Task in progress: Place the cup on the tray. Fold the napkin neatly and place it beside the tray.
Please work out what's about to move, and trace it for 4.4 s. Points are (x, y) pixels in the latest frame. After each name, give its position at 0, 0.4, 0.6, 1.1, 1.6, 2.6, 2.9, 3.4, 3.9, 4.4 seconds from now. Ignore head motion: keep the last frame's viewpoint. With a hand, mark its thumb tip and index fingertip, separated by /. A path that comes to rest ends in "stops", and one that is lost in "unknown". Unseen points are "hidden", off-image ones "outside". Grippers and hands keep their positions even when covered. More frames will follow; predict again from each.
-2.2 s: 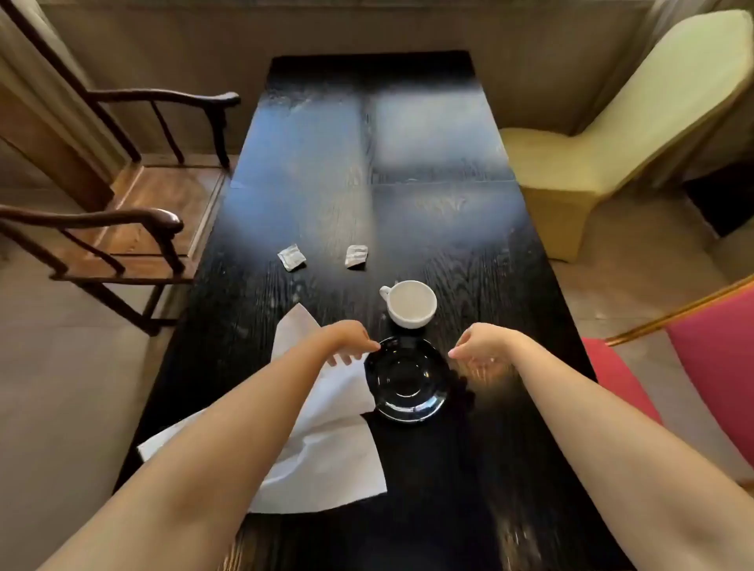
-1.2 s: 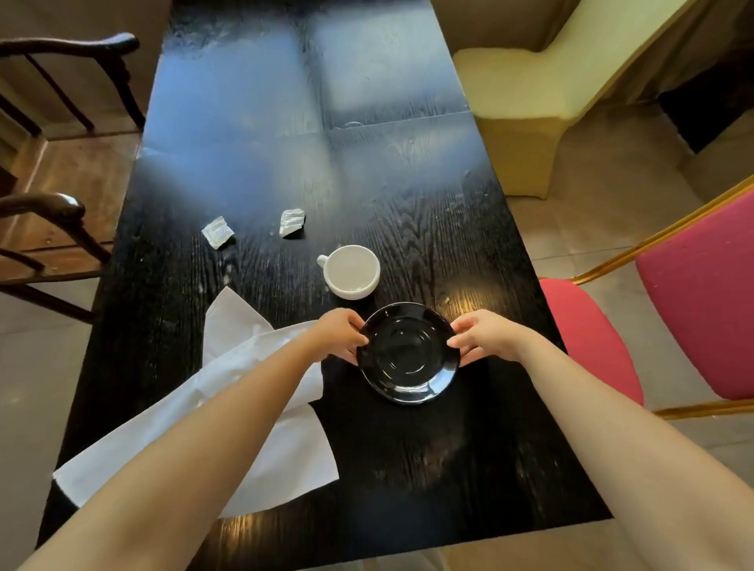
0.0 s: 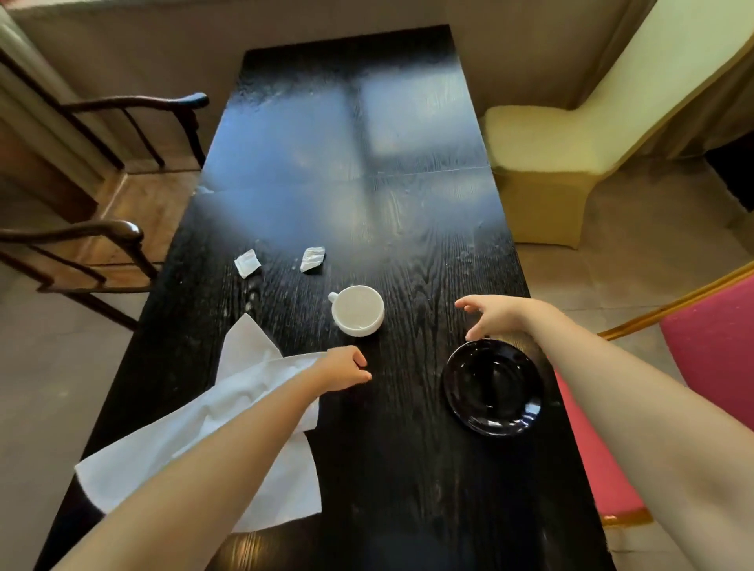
white cup: (357, 310) (357, 310) (357, 310) (359, 311) (408, 302) (499, 377) stops
left hand: (369, 373)/(364, 364) (312, 335)/(309, 310) (317, 316)/(323, 284) (338, 305)/(345, 299) (391, 304)/(392, 294) (469, 348)/(481, 351) (479, 341)/(488, 344) (463, 317)/(473, 306) (339, 333)/(338, 327) (176, 370)/(184, 364)
right hand: (467, 340)/(456, 304) (410, 325)/(398, 283) (398, 327)/(390, 287) (375, 332)/(364, 296) (416, 332)/(411, 281) (497, 413)/(518, 367) (484, 406)/(526, 372) (510, 415)/(538, 368) (404, 340)/(414, 324) (242, 351)/(269, 337)

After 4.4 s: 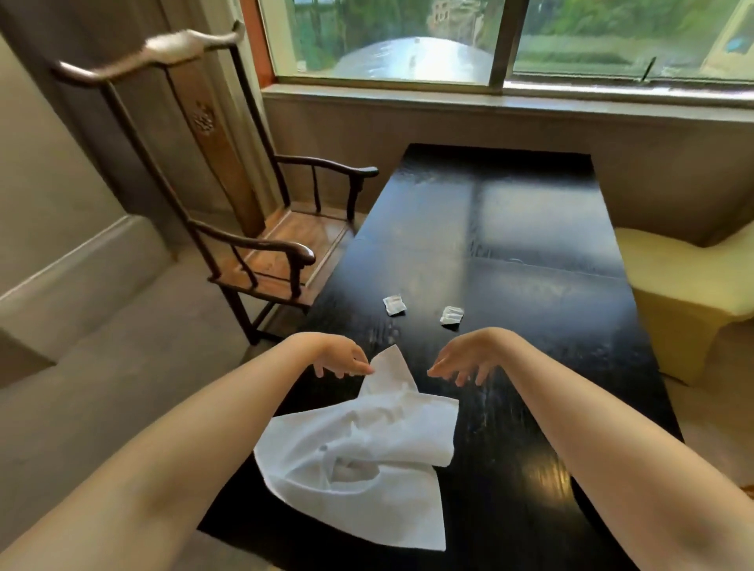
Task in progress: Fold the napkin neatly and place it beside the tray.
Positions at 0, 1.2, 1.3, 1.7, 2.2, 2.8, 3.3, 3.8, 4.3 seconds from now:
white cloth napkin: (365, 457) (367, 471) (371, 450) (391, 341) (448, 287) (422, 241) (420, 390) (418, 417) (424, 388)
left hand: (374, 371)/(366, 369) (316, 428)/(310, 424) (312, 417)/(315, 414) (317, 285)/(317, 282) (320, 165)/(333, 177) (316, 179)/(323, 181) (298, 436)/(296, 449) (295, 468)/(296, 472) (335, 327)/(336, 328)
right hand: (427, 373)/(437, 370) (417, 392)/(423, 403) (426, 384)/(440, 400) (509, 322)/(521, 324) (590, 197)/(597, 205) (593, 234)/(596, 226) (529, 499)/(519, 484) (523, 516)/(547, 538) (529, 357)/(520, 367)

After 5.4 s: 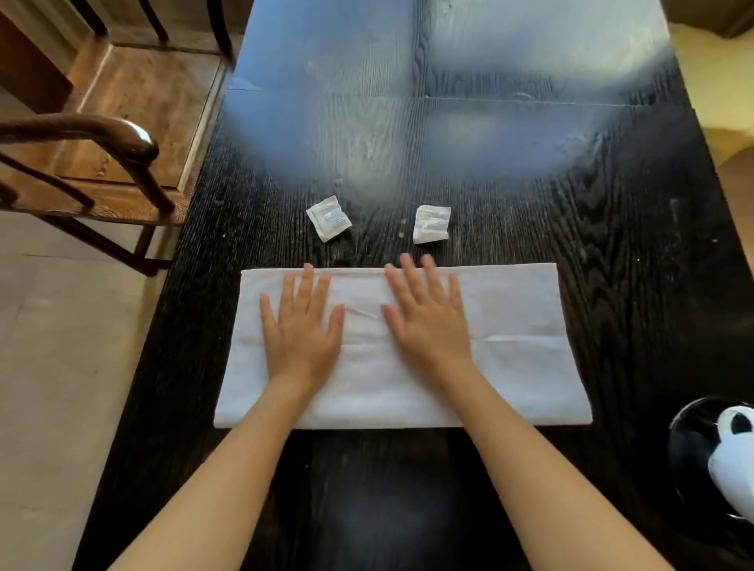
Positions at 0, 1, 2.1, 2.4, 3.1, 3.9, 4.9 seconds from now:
white cloth napkin: (398, 346) (399, 348) (396, 303) (395, 302) (394, 303) (394, 287) (363, 338)
left hand: (334, 308)/(318, 275) (302, 393)/(283, 343) (241, 268)/(245, 277) (254, 275)/(245, 279) (314, 311)/(300, 264) (248, 299)/(259, 291) (369, 334)/(362, 294)
right hand: (390, 304)/(394, 266) (508, 369)/(515, 322) (554, 260)/(548, 275) (542, 260)/(550, 269) (478, 300)/(491, 257) (564, 297)/(547, 290) (472, 313)/(464, 277)

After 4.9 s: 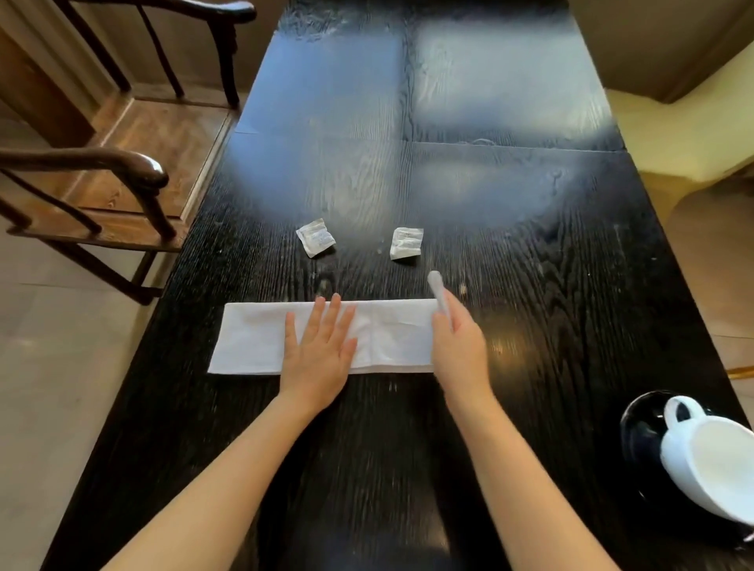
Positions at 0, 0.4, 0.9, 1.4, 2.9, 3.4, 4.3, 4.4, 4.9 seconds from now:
white cloth napkin: (342, 337) (332, 337) (331, 336) (342, 338) (368, 399) (373, 398) (354, 352) stops
left hand: (348, 337)/(343, 300) (348, 338)/(344, 302) (263, 326)/(240, 294) (257, 299)/(256, 305) (361, 419)/(367, 366) (355, 481)/(364, 394) (334, 351)/(341, 367) (330, 337)/(329, 350) (347, 327)/(350, 303)
right hand: (437, 310)/(430, 280) (376, 330)/(397, 306) (380, 337)/(388, 296) (378, 366)/(405, 328) (379, 412)/(386, 347) (421, 465)/(388, 389) (379, 338)/(381, 349) (380, 329)/(380, 343) (384, 340)/(393, 322)

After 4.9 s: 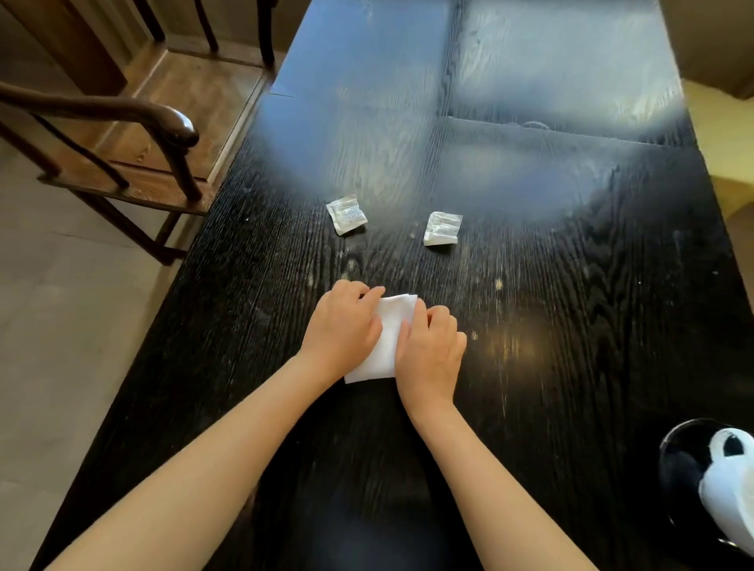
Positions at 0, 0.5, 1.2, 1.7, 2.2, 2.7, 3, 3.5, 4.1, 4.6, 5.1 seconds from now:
white cloth napkin: (381, 338) (376, 340) (377, 337) (380, 339) (376, 348) (374, 324) (372, 311) (478, 297) (731, 315) (678, 341) (679, 341)
left hand: (372, 312)/(377, 288) (369, 300)/(377, 298) (364, 334)/(358, 296) (361, 332)/(362, 293) (391, 324)/(384, 299) (365, 307)/(362, 289) (359, 324)/(365, 277) (479, 305)/(477, 269) (751, 321)/(741, 290) (692, 354)/(709, 316) (648, 316)/(624, 272)
right hand: (410, 330)/(421, 312) (410, 323)/(415, 297) (385, 339)/(394, 298) (411, 343)/(413, 300) (410, 366)/(403, 376) (360, 357)/(403, 301) (398, 347)/(402, 318) (522, 330)/(514, 324) outside outside/(743, 353) (751, 341)/outside

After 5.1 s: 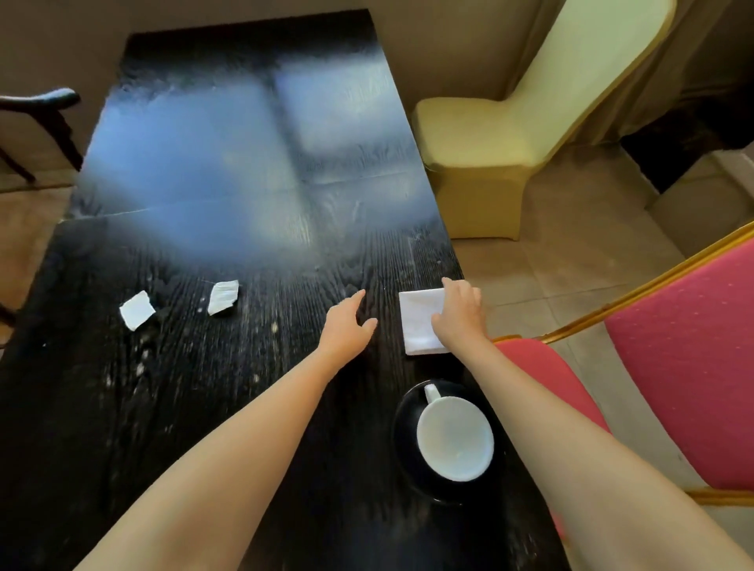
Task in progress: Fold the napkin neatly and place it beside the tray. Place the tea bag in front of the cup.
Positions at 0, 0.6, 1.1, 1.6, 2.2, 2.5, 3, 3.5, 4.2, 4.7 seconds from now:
tea bag packet: (223, 297) (223, 297) (215, 294) (123, 305) (134, 298) (126, 313) (200, 336) (329, 423) (466, 567) outside
tea bag packet: (137, 311) (137, 311) (137, 311) (137, 311) (126, 300) (119, 317) (189, 340) (323, 431) (461, 568) outside
left hand: (375, 317)/(359, 288) (157, 375)/(139, 349) (150, 378)/(137, 351) (147, 380)/(135, 353) (109, 369)/(100, 343) (97, 324)/(112, 314) (170, 345)/(179, 339) (317, 425)/(320, 412) (451, 553)/(448, 536) outside/(451, 541)
right hand: (442, 312)/(446, 279) (238, 342)/(252, 304) (219, 299)/(218, 288) (135, 310)/(124, 301) (140, 298)/(134, 294) (123, 315)/(120, 313) (203, 329)/(198, 334) (348, 413)/(348, 406) outside/(465, 527) outside/(482, 530)

